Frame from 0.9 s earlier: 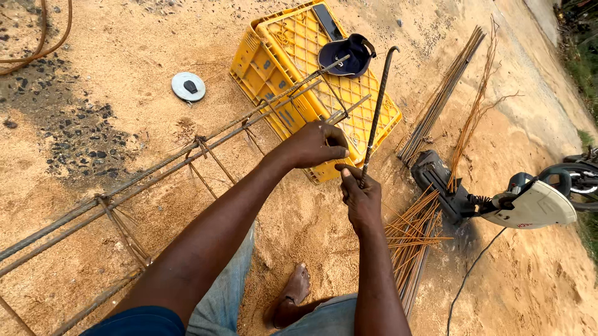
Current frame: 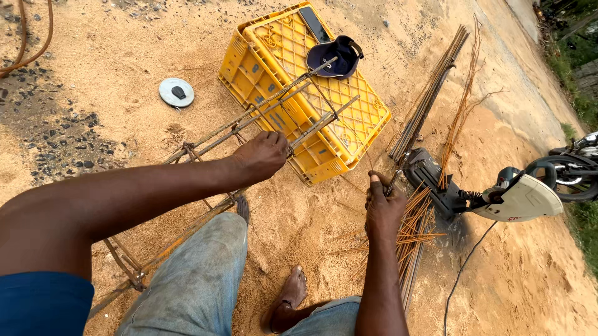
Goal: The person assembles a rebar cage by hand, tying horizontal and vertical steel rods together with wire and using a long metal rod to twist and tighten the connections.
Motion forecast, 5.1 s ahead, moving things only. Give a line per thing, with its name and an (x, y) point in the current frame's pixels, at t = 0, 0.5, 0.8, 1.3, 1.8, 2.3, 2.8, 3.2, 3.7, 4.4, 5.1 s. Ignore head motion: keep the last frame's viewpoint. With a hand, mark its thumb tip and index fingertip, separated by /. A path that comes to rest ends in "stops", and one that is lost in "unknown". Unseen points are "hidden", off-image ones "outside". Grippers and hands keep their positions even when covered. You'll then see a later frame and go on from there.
rebar cage: (192, 201) (190, 202) (191, 198) (209, 186) (209, 184) (209, 180) (208, 185) (213, 185) (208, 185) (197, 191) (190, 190)
hooked metal tying rod: (417, 135) (285, 94) (241, 80) (281, 38) (267, 79) (267, 62) (325, 114) (339, 87) (335, 94) (332, 89) (329, 101)
left hand: (272, 154)/(275, 141) (260, 131)/(249, 135) (249, 100)/(249, 113) (252, 101)/(248, 100) (257, 99)/(253, 108) (269, 106)/(243, 85) (253, 85)/(237, 78) (254, 120)/(251, 102) (254, 118)/(250, 103) (249, 123)/(248, 106) (248, 124)/(246, 109)
right hand: (371, 180)/(370, 176) (294, 141)/(298, 141) (257, 113)/(266, 121) (266, 62)/(258, 65) (271, 99)/(270, 110) (271, 81)/(273, 92) (341, 123)/(356, 122) (350, 96)/(361, 80) (347, 105)/(373, 93) (353, 97)/(377, 77) (353, 105)/(383, 111)

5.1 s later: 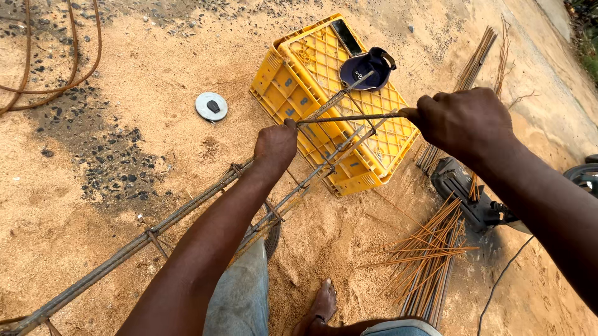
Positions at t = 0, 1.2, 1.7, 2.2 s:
rebar cage: (229, 205) (239, 182) (241, 188) (251, 185)
hooked metal tying rod: (378, 116) (378, 165) (395, 171) (390, 180)
left hand: (286, 137)/(284, 120) (245, 226)/(249, 190) (172, 274)/(149, 235) (130, 292)/(115, 261)
right hand: (410, 124)/(443, 130) (372, 185)/(375, 181) (351, 164)/(331, 168) (305, 186)/(311, 181)

